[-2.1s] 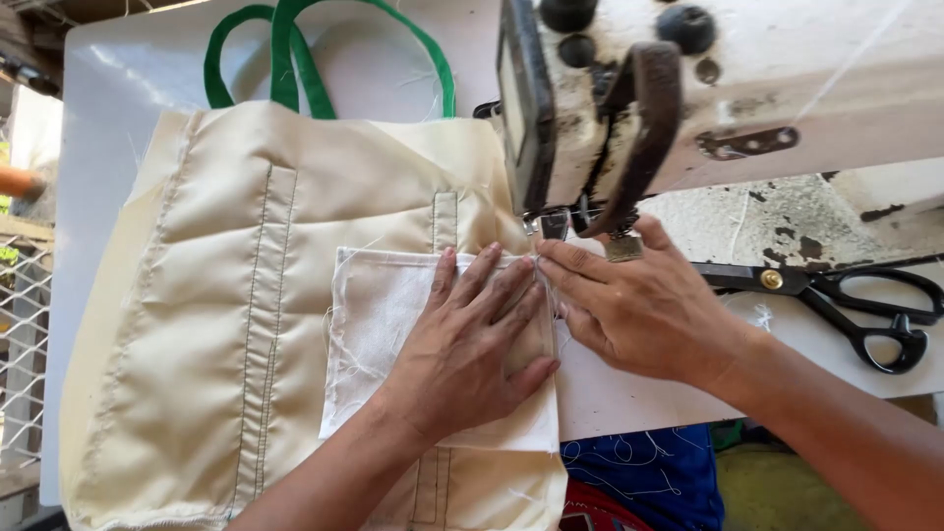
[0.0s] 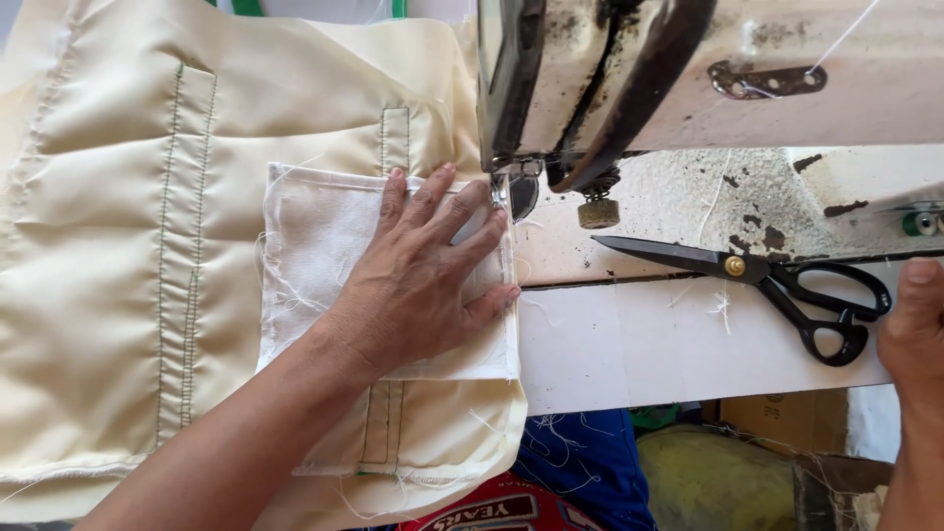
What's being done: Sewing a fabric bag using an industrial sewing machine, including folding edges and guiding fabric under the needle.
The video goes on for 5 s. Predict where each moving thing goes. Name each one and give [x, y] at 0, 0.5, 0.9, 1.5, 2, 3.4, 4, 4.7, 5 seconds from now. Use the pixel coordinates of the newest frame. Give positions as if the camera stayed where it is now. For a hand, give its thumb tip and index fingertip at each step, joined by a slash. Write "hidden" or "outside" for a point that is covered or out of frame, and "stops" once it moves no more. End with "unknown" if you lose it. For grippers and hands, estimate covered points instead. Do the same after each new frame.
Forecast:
cream fabric bag with green handles: [258, 258] [257, 253] [261, 261] [255, 263] [236, 209] [202, 208] [215, 205] [230, 235] [228, 225]
white fabric pocket: [391, 276] [396, 268] [399, 269] [395, 273] [360, 230] [326, 222] [339, 229] [381, 275] [374, 264]
left hand: [517, 290]/[507, 216] [520, 281]/[512, 207] [520, 287]/[512, 206] [519, 452]/[501, 454] [390, 440]/[376, 434] [387, 434]/[375, 439] [396, 341]/[403, 321] [474, 300]/[482, 253] [483, 281]/[492, 230]

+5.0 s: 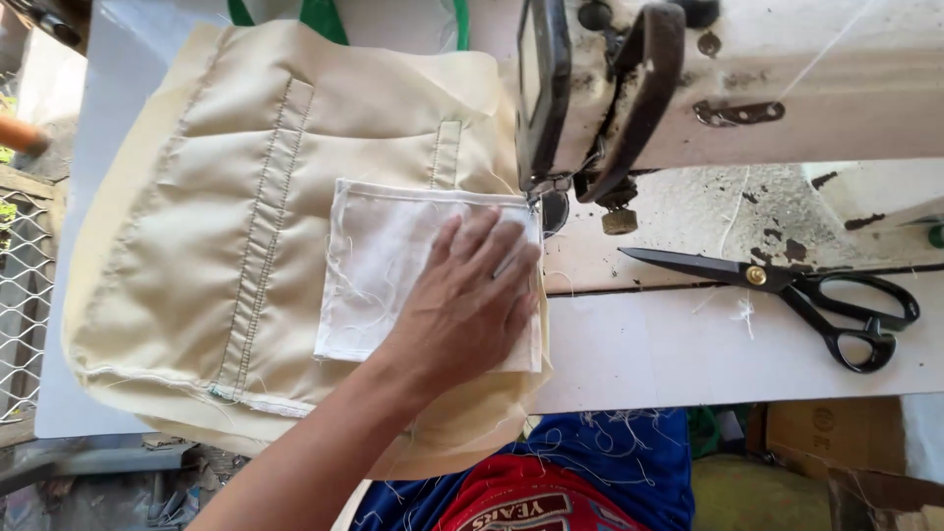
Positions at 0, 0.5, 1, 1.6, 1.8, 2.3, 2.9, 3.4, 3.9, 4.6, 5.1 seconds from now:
cream fabric bag with green handles: [317, 243] [306, 245] [256, 297] [255, 264] [248, 301] [237, 306] [259, 269] [268, 270] [272, 278] stops
white fabric pocket: [431, 277] [426, 288] [356, 351] [362, 334] [340, 359] [327, 374] [271, 343] [301, 360] [297, 393] [313, 385] [318, 383]
left hand: [525, 293]/[532, 249] [521, 310]/[524, 257] [451, 330]/[464, 288] [453, 323]/[464, 276] [438, 316]/[438, 293] [438, 306]/[426, 303] [365, 287]/[317, 311] [432, 342]/[426, 329] [454, 377]/[461, 324] [458, 382]/[450, 306] [457, 391]/[458, 321]

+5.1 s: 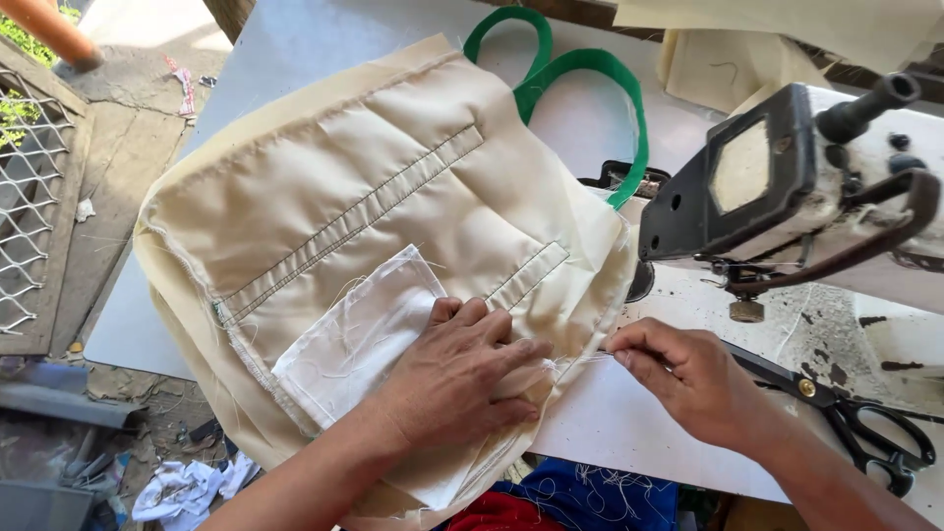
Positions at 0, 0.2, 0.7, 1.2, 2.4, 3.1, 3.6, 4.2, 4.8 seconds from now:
cream fabric bag with green handles: [391, 265] [397, 270] [403, 275] [387, 279] [273, 282] [243, 301] [226, 305] [310, 308] [309, 301]
white fabric pocket: [401, 373] [406, 371] [418, 356] [414, 366] [303, 362] [302, 370] [293, 370] [397, 367] [394, 356]
black tailor's scissors: [826, 400] [826, 400] [826, 400] [826, 400] [828, 401] hidden hidden [874, 362] [923, 376]
left hand: [537, 417]/[548, 352] [538, 418]/[543, 352] [558, 381]/[580, 332] [554, 372]/[575, 313] [452, 329]/[473, 285] [434, 326]/[448, 277] [430, 326]/[439, 271] [476, 314]/[484, 310] [501, 305]/[496, 295]
right hand: [627, 355]/[614, 349] [686, 341]/[679, 321] [596, 361]/[598, 331] [641, 372]/[640, 387] [890, 479]/[862, 421] unknown

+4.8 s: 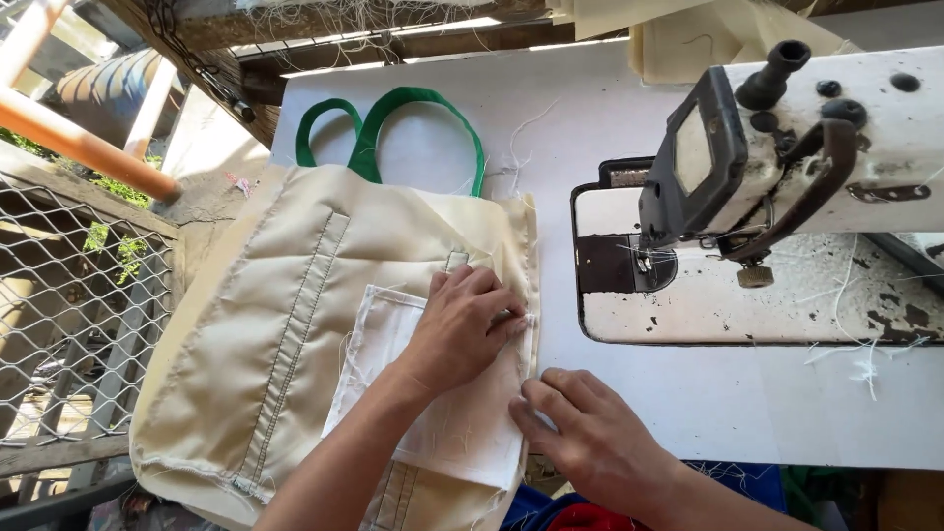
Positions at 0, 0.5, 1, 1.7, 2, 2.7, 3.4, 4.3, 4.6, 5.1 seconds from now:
cream fabric bag with green handles: [347, 354] [408, 348] [416, 350] [450, 344] [490, 323] [490, 312] [515, 283] [511, 286] [510, 279] [515, 268]
white fabric pocket: [435, 386] [491, 394] [493, 391] [518, 395] [562, 366] [556, 369] [570, 326] [569, 320] stops
left hand: [523, 319]/[517, 311] [558, 338]/[575, 323] [563, 320]/[582, 318] [582, 335]/[605, 323] [612, 314]/[638, 296] [625, 326]/[634, 313] [659, 303]/[656, 276] [658, 299]/[647, 270] [657, 300]/[648, 269] [661, 288]/[640, 273]
right hand: [533, 415]/[515, 401] [591, 431]/[568, 405] [597, 442]/[568, 407] [623, 434]/[594, 408] [678, 382]/[654, 352] [747, 270]/[740, 276] [667, 351]/[657, 322] [667, 346]/[659, 315] [668, 344]/[660, 318] [667, 336]/[658, 311]

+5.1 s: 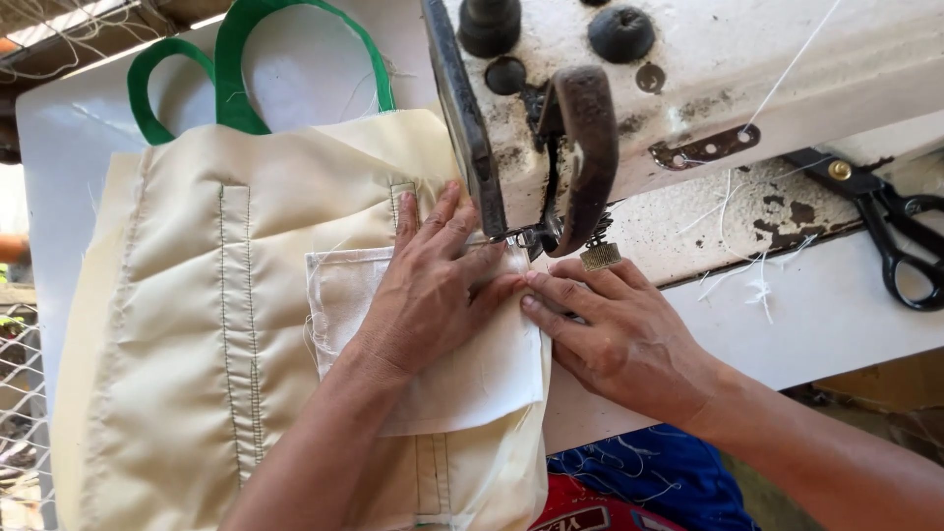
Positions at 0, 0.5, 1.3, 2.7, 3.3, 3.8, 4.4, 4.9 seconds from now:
cream fabric bag with green handles: [310, 332] [292, 340] [261, 336] [269, 353] [274, 354] [277, 349] [280, 360] [261, 384]
white fabric pocket: [425, 339] [419, 331] [394, 331] [371, 327] [373, 322] [371, 319] [371, 326] [368, 351]
left hand: [520, 279]/[500, 260] [516, 281]/[503, 252] [491, 502]/[483, 504] [463, 487]/[469, 495] [479, 476]/[468, 491] [476, 482]/[465, 487] [455, 497]/[455, 503] [462, 521]/[471, 507]
right hand: [541, 330]/[524, 304] [540, 332]/[520, 299] [534, 408]/[536, 410] [499, 421]/[479, 421] [492, 423]/[477, 413] [492, 415]/[497, 397] [486, 411]/[497, 398] [481, 503]/[474, 479]

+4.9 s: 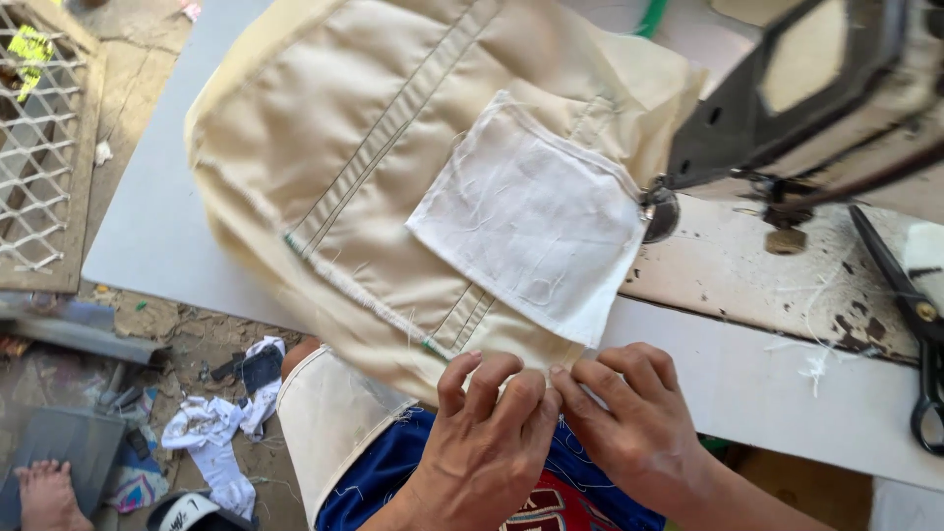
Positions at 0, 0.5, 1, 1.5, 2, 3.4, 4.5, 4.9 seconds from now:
cream fabric bag with green handles: [428, 192] [473, 181] [490, 204] [469, 201] [502, 213] [491, 184] [506, 104] [514, 93]
white fabric pocket: [531, 218] [589, 212] [577, 249] [567, 248] [600, 254] [568, 230] [585, 125] [598, 124]
left hand: [539, 394]/[548, 389] [600, 287]/[651, 286] [626, 366]/[627, 352] [584, 362]/[627, 304] [548, 388]/[584, 352] [619, 290]/[653, 270] [634, 245]/[654, 233] [661, 244]/[657, 248]
right hand: [553, 391]/[555, 371] [574, 406]/[582, 387] [623, 410]/[628, 398] [619, 414]/[607, 390] [647, 414]/[642, 392] [656, 396]/[629, 367] [661, 278]/[648, 265] [669, 268]/[660, 259]

